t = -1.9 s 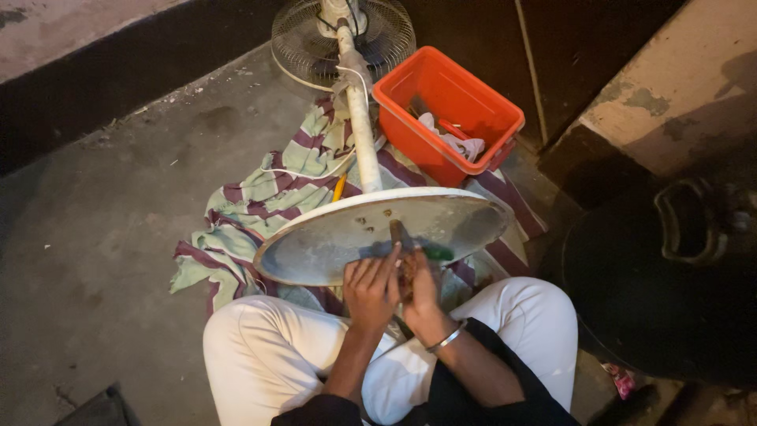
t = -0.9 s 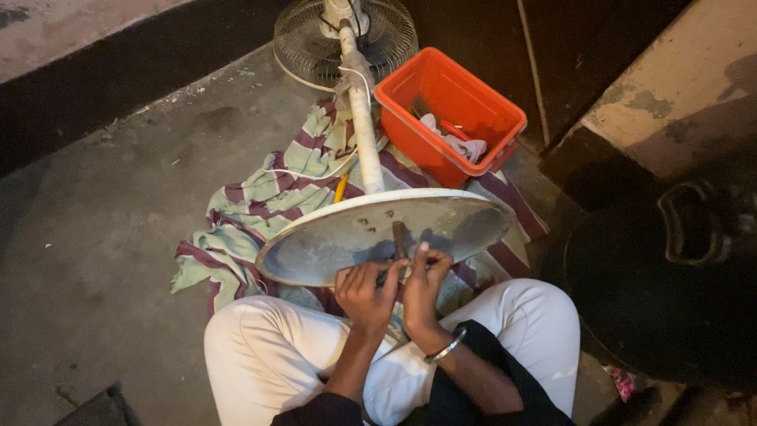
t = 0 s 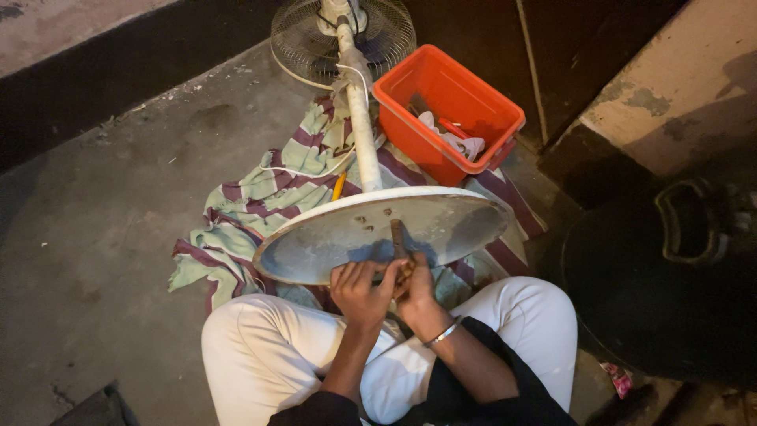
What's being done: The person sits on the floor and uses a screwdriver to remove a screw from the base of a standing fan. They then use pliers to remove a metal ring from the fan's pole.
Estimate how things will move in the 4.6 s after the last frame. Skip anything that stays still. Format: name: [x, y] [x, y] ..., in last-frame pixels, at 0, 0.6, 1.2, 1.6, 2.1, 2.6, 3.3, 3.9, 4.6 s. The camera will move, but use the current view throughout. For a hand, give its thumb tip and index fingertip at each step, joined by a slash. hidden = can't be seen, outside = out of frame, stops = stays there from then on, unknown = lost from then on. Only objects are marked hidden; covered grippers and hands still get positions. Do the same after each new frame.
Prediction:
green-handled screwdriver: [400, 272] [433, 233] [372, 257] [393, 278] [400, 286] [398, 287] [398, 287] [381, 290] hidden
rusty metal tube spanner: [399, 241] [398, 241] [401, 241] [400, 242] [395, 237] [388, 253] [386, 255] [354, 262] [370, 240]
left hand: [400, 260]/[380, 273] [396, 260]/[380, 271] [399, 263]/[383, 270] [401, 258]/[385, 264] [394, 263]/[402, 239] [372, 254]/[374, 249] [388, 257]/[383, 246] [372, 251]/[364, 241] [358, 253]/[365, 239]
right hand: [413, 253]/[406, 265] [414, 243]/[427, 234] [423, 246]/[423, 248] [406, 256]/[392, 260] [409, 249]/[403, 247] [420, 232]/[416, 227] [409, 242]/[399, 237] [394, 291]/[385, 284] [381, 270]/[390, 243]

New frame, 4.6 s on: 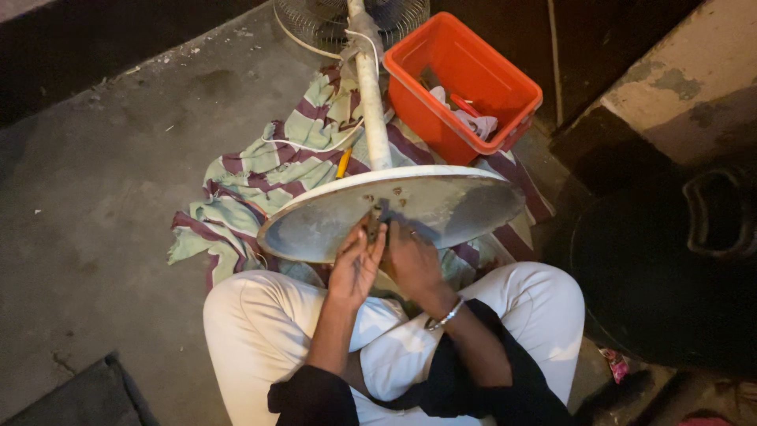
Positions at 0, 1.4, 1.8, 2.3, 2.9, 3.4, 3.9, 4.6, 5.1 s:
green-handled screwdriver: hidden [437, 216] [434, 230] [435, 230] [436, 230] [434, 227] [421, 231] [408, 243] [430, 228]
rusty metal tube spanner: [374, 222] [375, 219] [377, 222] [392, 220] [401, 219] stops
left hand: [360, 236]/[368, 221] [378, 241]/[376, 227] [382, 240]/[380, 226] [396, 246]/[387, 222] [405, 247]/[394, 220] [402, 243]/[389, 216] [401, 240]/[386, 222] [407, 238]/[393, 210] [408, 233]/[396, 215]
right hand: [385, 254]/[394, 226] [440, 217]/[466, 204] [442, 223]/[456, 215] [443, 224]/[440, 220] [445, 224]/[440, 223] [440, 223]/[435, 220] [431, 221]/[423, 228] [415, 232]/[404, 237] [439, 225]/[444, 225]

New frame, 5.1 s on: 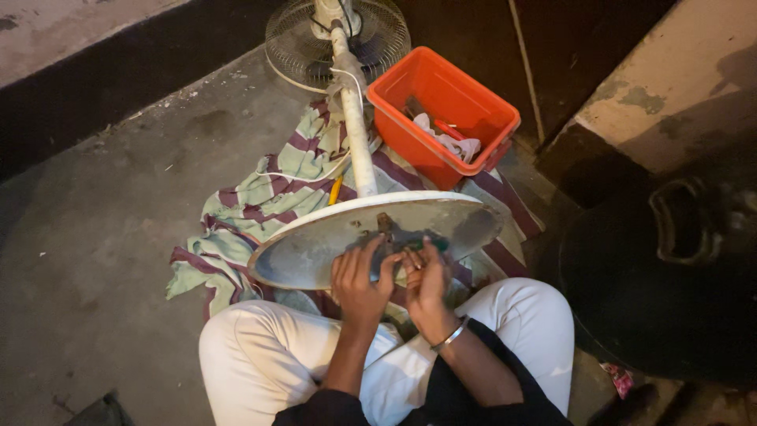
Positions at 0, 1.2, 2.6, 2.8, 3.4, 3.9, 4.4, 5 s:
green-handled screwdriver: [416, 246] [349, 241] hidden hidden hidden hidden hidden hidden
left hand: [391, 251]/[379, 234] [389, 257]/[379, 259] [393, 263]/[380, 254] [395, 266]/[381, 254] [389, 263]/[381, 251] [386, 258]/[375, 258] [387, 261]/[384, 254] [387, 259]/[381, 250]
right hand: [426, 244]/[431, 243] [413, 237]/[401, 249] [392, 246]/[393, 248] [392, 246]/[384, 243] [397, 238]/[379, 238] [394, 239]/[374, 239] [395, 238]/[382, 239] [393, 239]/[383, 235]

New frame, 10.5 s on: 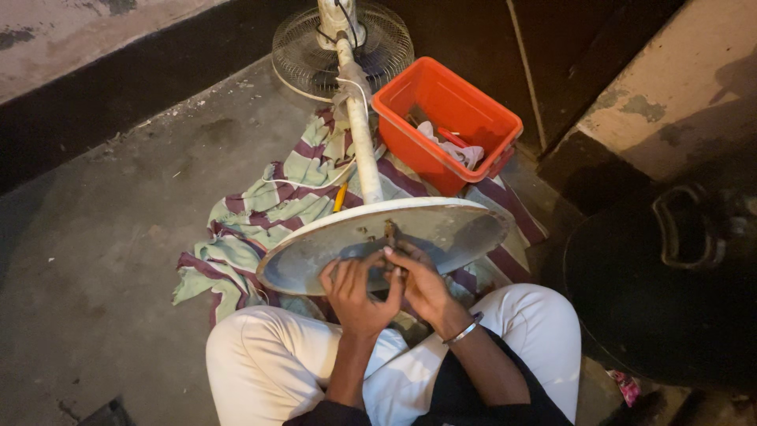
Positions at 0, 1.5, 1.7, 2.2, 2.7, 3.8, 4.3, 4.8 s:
rusty metal tube spanner: [392, 241] [414, 253] [416, 252] [413, 255] [413, 253] [408, 323] stops
left hand: [394, 269]/[381, 254] [393, 261]/[377, 230] [390, 259]/[374, 232] [366, 245]/[363, 232] [362, 250]/[361, 232] [282, 257]/[271, 256] [291, 255]/[280, 248] [284, 254]/[268, 248]
right hand: [390, 253]/[388, 245] [392, 248]/[395, 230] [393, 248]/[396, 231] [387, 251]/[392, 225] [390, 253]/[396, 235] [467, 229]/[519, 216] [489, 221]/[490, 213] [491, 220]/[495, 210]

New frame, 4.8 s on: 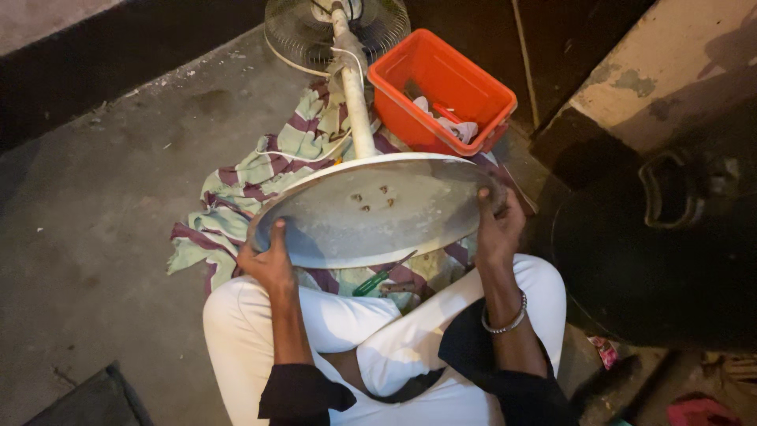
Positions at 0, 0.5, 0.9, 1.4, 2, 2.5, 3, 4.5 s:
round white fan base: [377, 209] [372, 214] [372, 215] [369, 215] [363, 212] [369, 217] [377, 267] [359, 159]
left hand: [280, 220]/[265, 214] [272, 227]/[263, 222] [270, 225]/[256, 220] [264, 224]/[246, 218] [256, 231]/[245, 228] [253, 234]/[237, 232] [271, 234]/[281, 216] [302, 263]/[288, 224]
right hand: [481, 190]/[485, 181] [484, 192]/[483, 190] [490, 196]/[493, 187] [485, 196]/[490, 190] [461, 208]/[470, 196] [488, 217]/[490, 206] [513, 249]/[518, 232] [480, 215]/[454, 202]

